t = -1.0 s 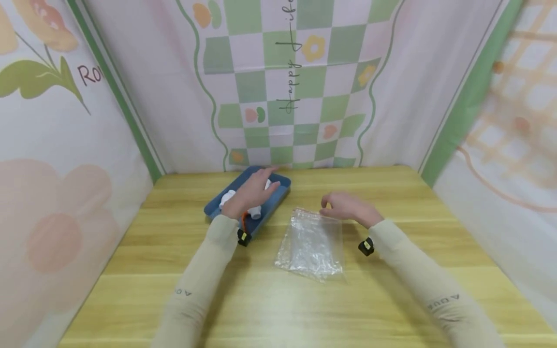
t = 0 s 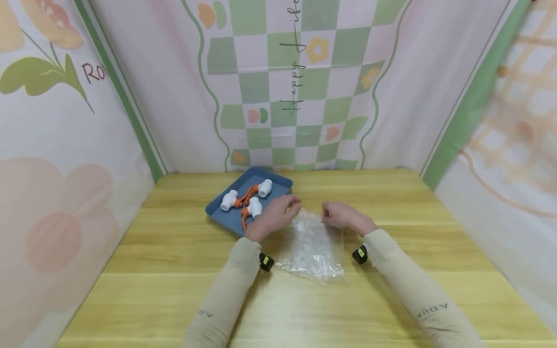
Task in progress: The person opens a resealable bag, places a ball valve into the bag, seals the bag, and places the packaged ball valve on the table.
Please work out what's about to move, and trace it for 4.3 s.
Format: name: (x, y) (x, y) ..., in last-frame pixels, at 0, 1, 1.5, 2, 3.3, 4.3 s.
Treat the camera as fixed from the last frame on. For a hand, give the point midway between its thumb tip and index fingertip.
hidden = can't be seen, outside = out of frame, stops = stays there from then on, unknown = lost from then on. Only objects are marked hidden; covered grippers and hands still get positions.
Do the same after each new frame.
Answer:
clear resealable plastic bag: (316, 245) (312, 229) (310, 224) (313, 202) (304, 189) (305, 184)
left hand: (312, 203) (318, 199) (320, 207) (319, 193) (322, 198) (317, 187)
right hand: (335, 219) (331, 200) (330, 194) (323, 175) (318, 185) (318, 179)

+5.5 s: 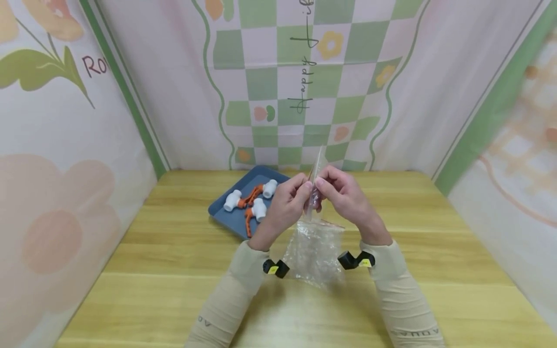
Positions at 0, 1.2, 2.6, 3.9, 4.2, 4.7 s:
left hand: (322, 190) (323, 192) (303, 181) (296, 164) (297, 166) (304, 173)
right hand: (327, 186) (334, 189) (348, 189) (332, 183) (325, 185) (324, 183)

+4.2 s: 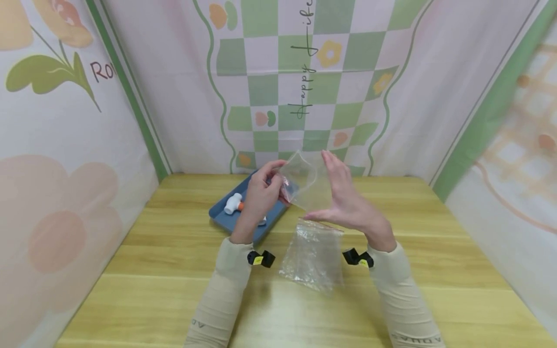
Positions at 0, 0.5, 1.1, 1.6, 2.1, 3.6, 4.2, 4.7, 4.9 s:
clear resealable plastic bag: (308, 183) (309, 184) (309, 185) (307, 184) (302, 196) (303, 198) stops
white ball valve with orange handle: (262, 220) (262, 220) (262, 220) (262, 220) (262, 220) (260, 218) (260, 211) (267, 201) (272, 198)
left hand: (296, 168) (303, 175) (305, 177) (287, 192) (274, 206) (281, 213) (273, 209) (278, 201) (282, 198)
right hand: (324, 186) (323, 185) (324, 186) (324, 186) (318, 195) (318, 198) stops

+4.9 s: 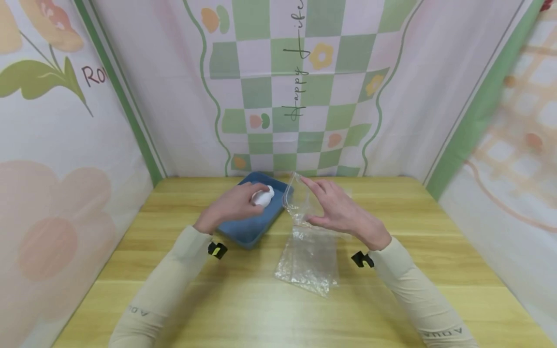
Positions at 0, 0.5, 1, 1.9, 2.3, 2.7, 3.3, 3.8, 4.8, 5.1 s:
clear resealable plastic bag: (300, 200) (301, 201) (301, 201) (303, 209) (303, 211) (304, 209) (306, 211) (307, 215) (303, 204) (300, 205)
white ball valve with orange handle: (261, 198) (275, 195) (287, 199) (297, 205) (298, 204) (302, 198) (305, 196) (307, 198) (293, 221) (291, 221)
left hand: (277, 199) (289, 195) (296, 201) (310, 205) (313, 201) (317, 171) (305, 180) (302, 185) (295, 173) (291, 174)
right hand: (315, 199) (315, 199) (313, 200) (308, 208) (305, 208) (309, 203) (313, 201) (313, 201) (329, 194) (334, 194)

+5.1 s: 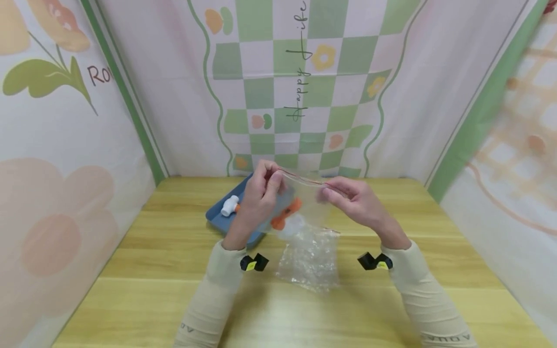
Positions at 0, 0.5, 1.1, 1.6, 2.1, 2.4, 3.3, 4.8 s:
clear resealable plastic bag: (300, 205) (300, 209) (297, 212) (296, 220) (304, 223) (307, 225) (299, 227) (300, 229)
white ball valve with orange handle: (290, 220) (290, 227) (291, 231) (292, 238) (301, 240) (303, 243) (294, 243) (295, 246)
left hand: (292, 175) (292, 178) (301, 186) (304, 192) (307, 195) (312, 201) (310, 202) (305, 202)
right hand: (334, 195) (338, 195) (314, 193) (312, 202) (316, 202) (314, 206) stops

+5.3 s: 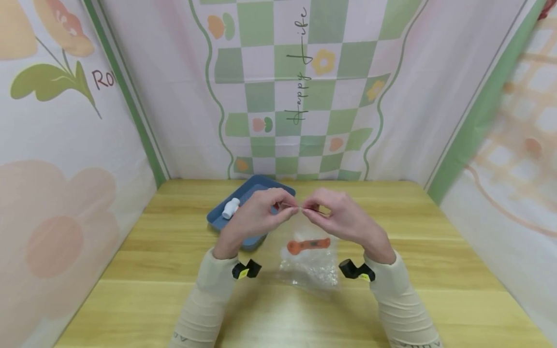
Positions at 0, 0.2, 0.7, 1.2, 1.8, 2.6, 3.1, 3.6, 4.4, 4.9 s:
clear resealable plastic bag: (305, 234) (306, 236) (303, 236) (300, 236) (298, 235) (296, 230) (294, 228) (292, 225) (288, 222) (289, 221)
white ball valve with orange handle: (300, 248) (301, 250) (299, 250) (297, 248) (295, 249) (293, 245) (291, 244) (290, 240) (285, 238) (286, 236)
left hand: (309, 210) (312, 213) (309, 213) (306, 212) (302, 209) (295, 205) (292, 203) (287, 200) (281, 196) (281, 196)
right hand: (316, 215) (315, 216) (315, 216) (319, 218) (321, 219) (324, 216) (326, 216) (329, 215) (334, 213) (336, 211)

